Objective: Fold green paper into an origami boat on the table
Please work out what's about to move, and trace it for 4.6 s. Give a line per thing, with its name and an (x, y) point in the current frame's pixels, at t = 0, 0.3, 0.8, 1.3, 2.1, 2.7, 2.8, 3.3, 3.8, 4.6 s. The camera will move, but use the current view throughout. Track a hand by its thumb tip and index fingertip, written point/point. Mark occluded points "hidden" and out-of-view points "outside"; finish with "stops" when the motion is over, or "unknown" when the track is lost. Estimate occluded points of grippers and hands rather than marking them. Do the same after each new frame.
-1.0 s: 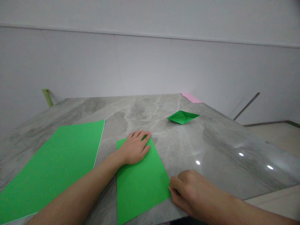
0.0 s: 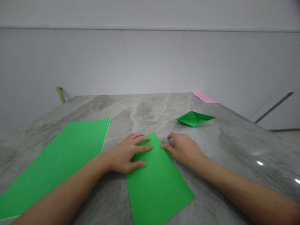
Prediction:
folded green paper sheet: (152, 172) (153, 172) (149, 175) (149, 176) (149, 176) (157, 140) (155, 141) (157, 139) (155, 129) (155, 151)
left hand: (145, 167)/(155, 149) (144, 165)/(155, 150) (139, 164)/(153, 157) (138, 164)/(153, 157) (141, 172)/(157, 144) (144, 135)/(146, 139) (144, 136)/(144, 142) (143, 137)/(142, 145) (128, 120)/(144, 128) (152, 144)/(149, 151)
right hand: (163, 145)/(168, 141) (160, 154)/(156, 148) (175, 133)/(164, 128) (164, 142)/(159, 136) (166, 142)/(159, 143) (170, 129)/(174, 136) (169, 131)/(172, 138) (168, 138)/(166, 140) (173, 131)/(168, 128) (161, 148)/(154, 130)

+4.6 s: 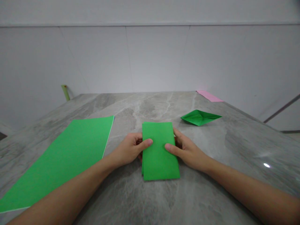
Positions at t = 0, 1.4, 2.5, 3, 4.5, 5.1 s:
folded green paper sheet: (159, 149) (169, 150) (164, 138) (159, 145) stops
left hand: (156, 142)/(153, 150) (156, 145)/(152, 156) (162, 149)/(157, 160) (151, 154)/(144, 161) (146, 154)/(149, 136) (146, 156)/(149, 135)
right hand: (165, 146)/(158, 128) (170, 134)/(165, 130) (165, 143)/(174, 115) (158, 171)/(150, 152) unknown

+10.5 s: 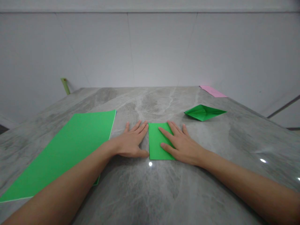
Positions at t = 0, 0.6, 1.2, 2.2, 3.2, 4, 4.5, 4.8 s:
left hand: (148, 154)/(149, 126) (151, 156)/(149, 126) (149, 153)/(153, 138) (152, 157)/(151, 160) (149, 143)/(149, 147) (152, 151)/(146, 131) (152, 149)/(143, 127) (151, 149)/(143, 127)
right hand: (162, 144)/(160, 128) (156, 149)/(158, 127) (155, 150)/(157, 128) stops

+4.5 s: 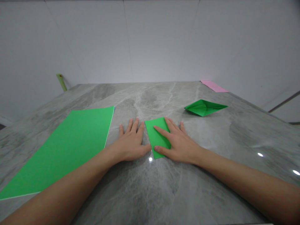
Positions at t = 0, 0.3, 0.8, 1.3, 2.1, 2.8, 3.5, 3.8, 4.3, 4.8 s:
folded green paper sheet: (161, 136) (161, 136) (161, 137) (161, 137) (161, 136) (158, 133) (161, 129) stops

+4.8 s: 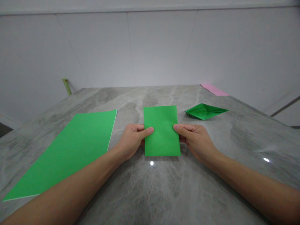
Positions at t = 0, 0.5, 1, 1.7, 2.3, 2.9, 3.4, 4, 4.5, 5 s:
folded green paper sheet: (162, 131) (164, 137) (163, 148) (169, 199) (152, 159) (145, 140) (153, 147) (162, 186) (165, 161) (163, 146)
left hand: (157, 130)/(155, 135) (159, 136)/(157, 143) (160, 138)/(159, 143) (166, 153)/(159, 160) (143, 122)/(139, 130) (130, 112)/(127, 120) (143, 125)/(140, 131) (170, 156)/(147, 161) (162, 141)/(147, 152) (156, 130)/(150, 143)
right hand: (173, 127)/(171, 132) (172, 126)/(172, 131) (176, 123)/(174, 132) (159, 164)/(175, 169) (165, 148)/(179, 160) (174, 129)/(169, 139) (174, 133)/(180, 148) (165, 143)/(169, 154) (175, 129)/(170, 131) (174, 131)/(169, 122)

